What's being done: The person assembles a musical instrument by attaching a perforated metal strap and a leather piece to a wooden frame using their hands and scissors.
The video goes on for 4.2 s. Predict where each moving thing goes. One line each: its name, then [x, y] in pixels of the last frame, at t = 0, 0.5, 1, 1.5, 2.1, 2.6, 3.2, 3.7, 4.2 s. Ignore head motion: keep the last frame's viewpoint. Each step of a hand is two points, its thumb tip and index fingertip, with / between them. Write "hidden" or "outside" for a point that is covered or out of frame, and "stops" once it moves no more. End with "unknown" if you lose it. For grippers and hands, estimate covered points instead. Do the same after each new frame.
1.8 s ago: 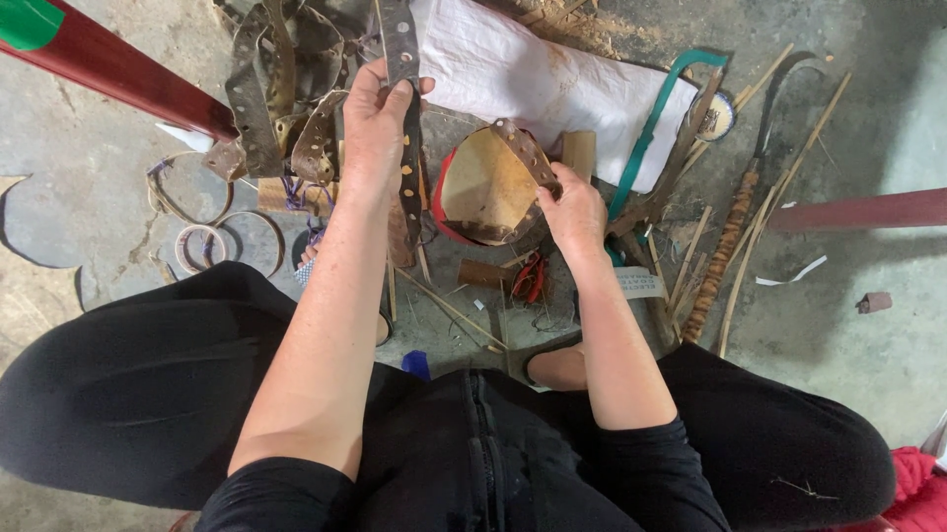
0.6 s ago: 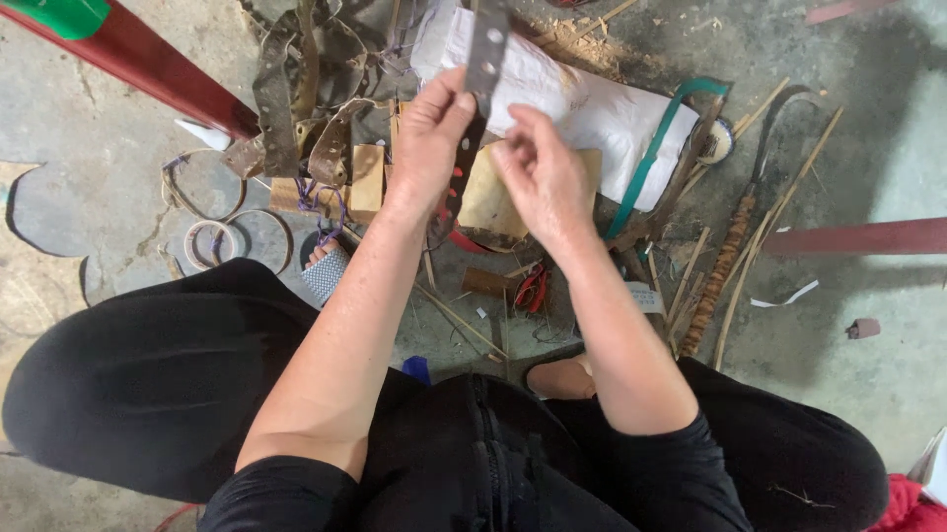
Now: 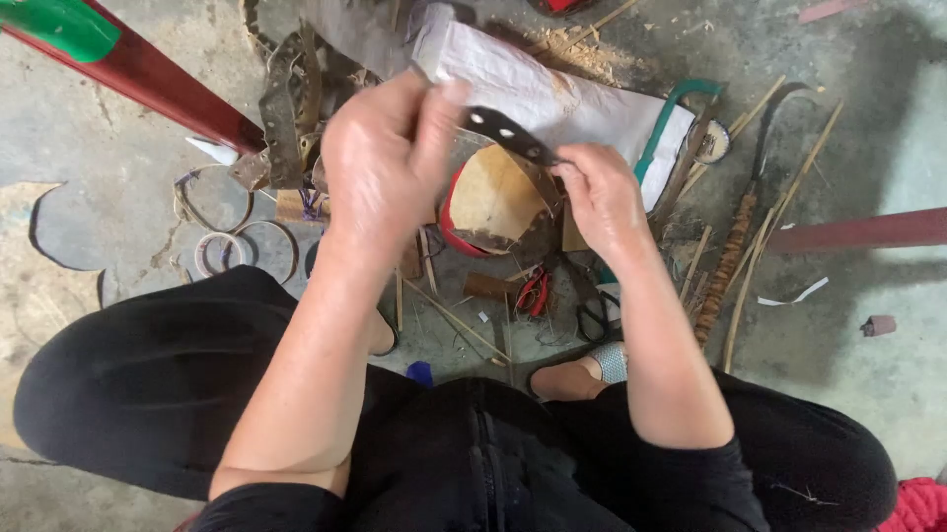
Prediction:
long perforated leather strap: [400, 59] [285, 195] [280, 230] [331, 238] [332, 246] [327, 243] [317, 239] [284, 228] [270, 233]
left hand: [472, 98]/[440, 138] [428, 218]/[432, 215] [431, 242]/[434, 236] [438, 246]/[447, 258] [435, 244]/[437, 262] [438, 247]/[437, 266] [431, 237]/[439, 245] [400, 205]/[402, 210] [403, 219]/[389, 206]
right hand: [562, 173]/[549, 166] [491, 163]/[483, 156] [492, 145]/[490, 144] [488, 147]/[492, 142] [492, 150]/[493, 149] [490, 150]/[491, 149] [494, 137]/[496, 135] [543, 174]/[543, 159] [543, 240]/[544, 246]

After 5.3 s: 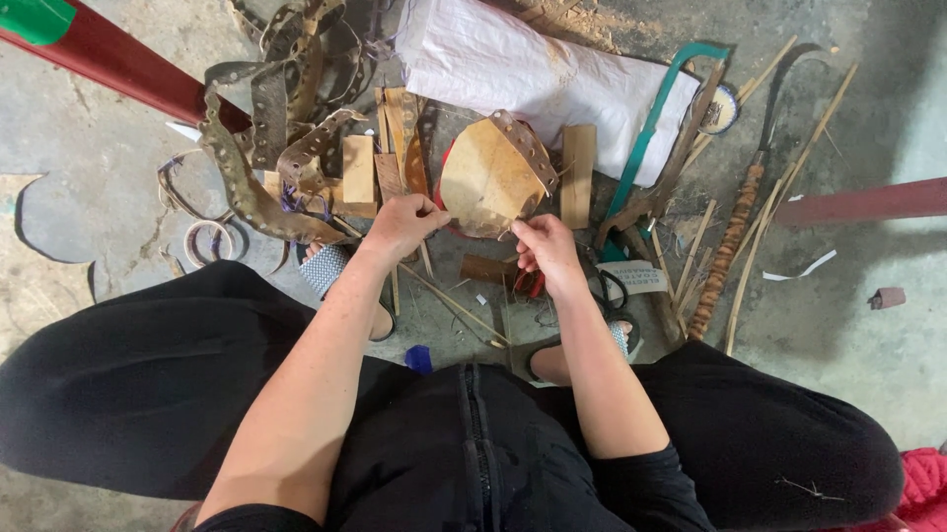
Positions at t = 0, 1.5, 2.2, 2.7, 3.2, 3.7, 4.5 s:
short brown perforated leather strip: [527, 148] [541, 155] [478, 138] [495, 139] stops
short dark worn leather strip: [482, 226] [482, 271] stops
left hand: [446, 216]/[440, 222] [458, 215]/[430, 152] [440, 200]/[422, 138] [461, 208]/[476, 158] [472, 215]/[479, 163] [475, 218]/[476, 164] [470, 215]/[485, 158]
right hand: [512, 223]/[522, 226] [517, 190]/[556, 152] [511, 152]/[490, 123] [506, 164]/[492, 109] [529, 152]/[534, 125] [519, 150]/[528, 126] [512, 154]/[525, 124]

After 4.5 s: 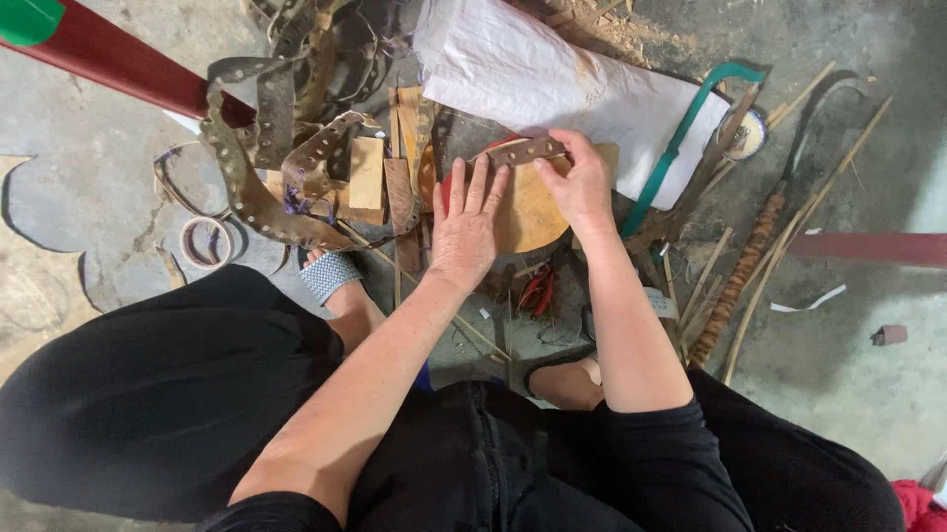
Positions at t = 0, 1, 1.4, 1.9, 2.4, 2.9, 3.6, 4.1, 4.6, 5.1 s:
long perforated leather strap: [252, 204] [252, 204] [252, 204] [228, 197] [196, 186] [218, 201] [256, 247] [348, 252] [374, 205] [457, 244]
tangled bunch of leather strips: [303, 89] [303, 89] [309, 99] [276, 81] [292, 65] [340, 58] stops
left hand: [483, 227]/[504, 169] [328, 153]/[320, 105] [330, 182]/[306, 168] [234, 123]/[226, 121] [299, 155]/[291, 133] [365, 213]/[368, 221] [394, 346]/[419, 320] [473, 340]/[484, 294] [461, 198]/[461, 200] [474, 164]/[467, 167]
right hand: [532, 165]/[549, 134] [543, 158]/[558, 130] [568, 151]/[595, 127] [570, 177]/[575, 157] [574, 208]/[572, 190] [574, 238]/[570, 221] [519, 249]/[480, 217] [500, 265]/[496, 279] [487, 272]/[499, 282] [499, 265]/[496, 283]

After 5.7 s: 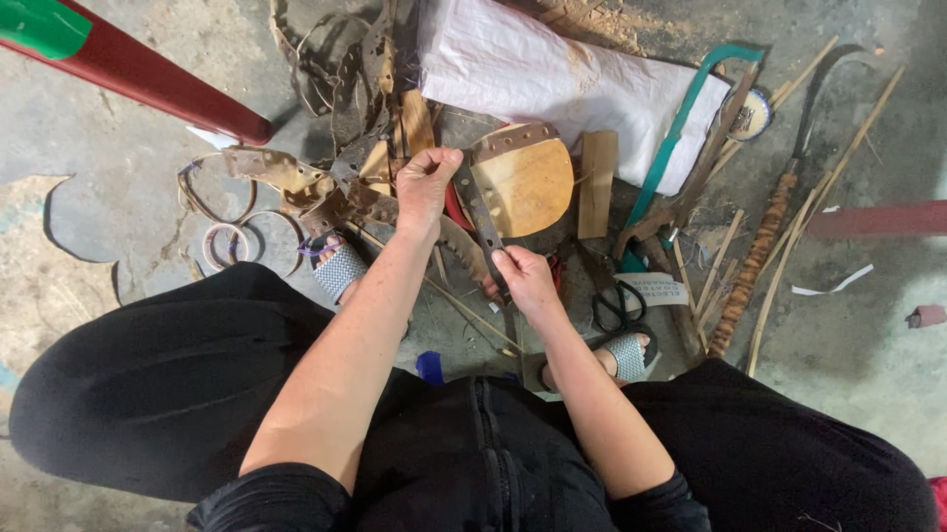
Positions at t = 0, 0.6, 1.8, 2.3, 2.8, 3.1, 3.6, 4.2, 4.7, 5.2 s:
long perforated leather strap: [459, 244] [459, 248] [445, 210] [430, 222] [373, 202] [368, 218] [344, 253] [347, 275] [360, 278] [354, 282]
large scissors with dark blue handles: [610, 293] [610, 293] [610, 293] [612, 283] [605, 278] [708, 281] [572, 327] [516, 337] [527, 329] [529, 334]
left hand: [463, 149]/[459, 153] [462, 153]/[456, 157] [427, 232]/[434, 252] [398, 236]/[407, 251] [424, 243]/[436, 254] [427, 255]/[441, 263] [425, 275]/[444, 286] [435, 296]/[452, 312] [453, 306]/[467, 320] [463, 314]/[464, 334]
right hand: [494, 252]/[488, 266] [495, 248]/[488, 266] [577, 210]/[573, 212] [604, 298]/[631, 289] [596, 299]/[621, 294] [695, 299]/[713, 282] [586, 386]/[570, 338] [534, 395]/[518, 341] [542, 376]/[542, 325] [518, 371]/[531, 330]

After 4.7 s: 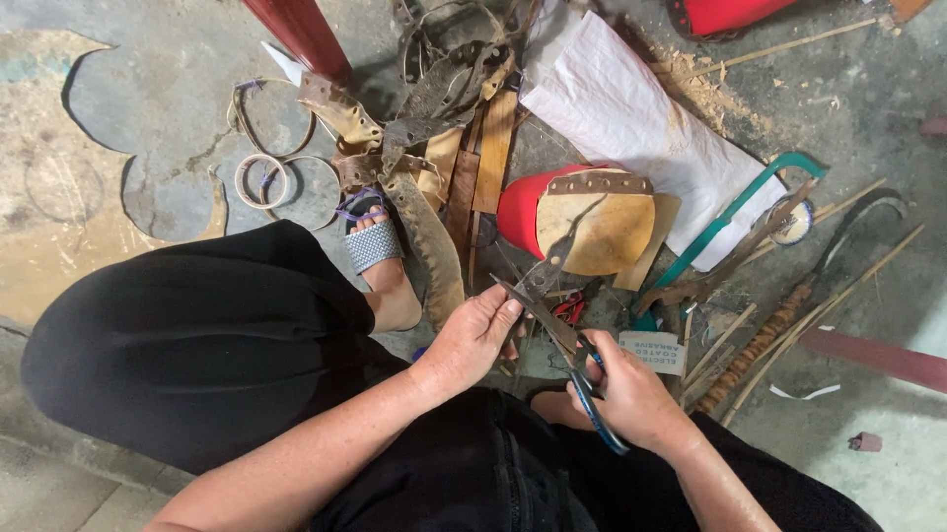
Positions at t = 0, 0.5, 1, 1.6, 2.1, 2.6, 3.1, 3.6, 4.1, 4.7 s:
long perforated leather strap: [432, 244] [423, 245] [420, 241] [411, 240] [417, 239] [411, 233] [437, 223] [434, 227] [418, 229] [416, 224]
left hand: [519, 301]/[526, 318] [525, 311]/[518, 331] [518, 311]/[511, 332] [518, 308]/[515, 326] [517, 305]/[517, 328] [506, 287]/[508, 307] [504, 285]/[510, 311] [501, 283]/[506, 309] [509, 300]/[506, 321] [503, 292]/[502, 314]
right hand: [568, 392]/[577, 342] [549, 381]/[564, 344] [545, 376]/[575, 358] [541, 379]/[546, 356] [549, 378]/[558, 351] [561, 389]/[535, 349] [544, 382]/[540, 365] [547, 377]/[548, 371] [535, 374]/[543, 352] [534, 367]/[553, 354]

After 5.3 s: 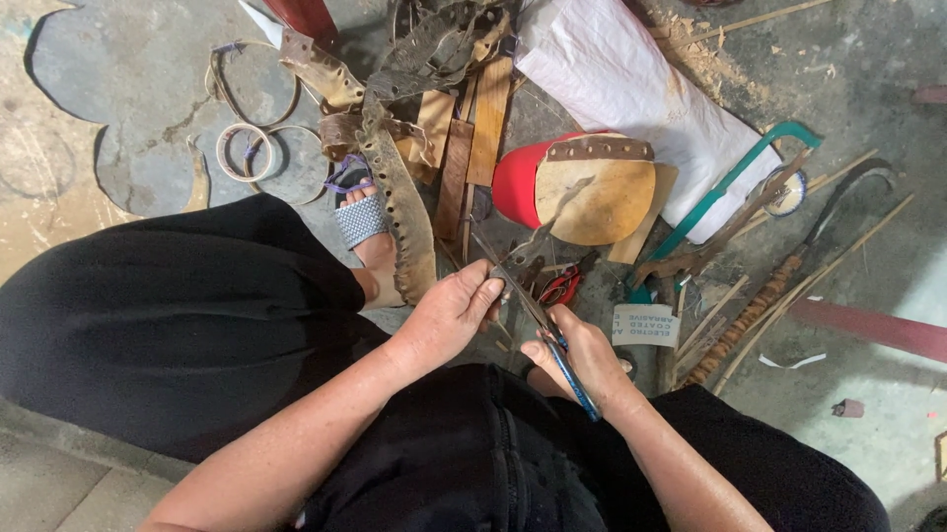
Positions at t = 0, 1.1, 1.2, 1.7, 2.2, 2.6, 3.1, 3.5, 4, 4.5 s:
short brown perforated leather strip: [599, 149] [599, 149] [599, 149] [599, 149] [599, 149] [599, 149] [599, 149] [599, 149] [599, 149] [617, 123]
long perforated leather strap: [404, 204] [402, 162] [407, 162] [422, 187] [437, 166] stops
large scissors with dark blue handles: [546, 328] [520, 291] [518, 289] [531, 290] [549, 291] [568, 293] stops
short dark perforated strap piece: hidden [495, 193] [495, 193] [495, 193] [488, 220] [486, 208] [569, 164] [565, 167] [563, 173] [572, 168]
left hand: [497, 280]/[496, 301] [444, 219]/[454, 237] [449, 211]/[456, 226] [495, 302]/[502, 283] [486, 219]/[475, 192] [474, 216]/[468, 172] [548, 170]/[547, 144] [550, 176]/[547, 153] [547, 176]/[540, 143] [554, 176]/[565, 124]
right hand: [519, 349]/[542, 328] [515, 317]/[537, 306] [521, 315]/[544, 299] [483, 246]/[486, 217] [489, 244]/[482, 223] [482, 263]/[469, 236] [602, 216]/[600, 209] [611, 208]/[613, 202] [683, 163]/[685, 154] [646, 130]/[660, 96]

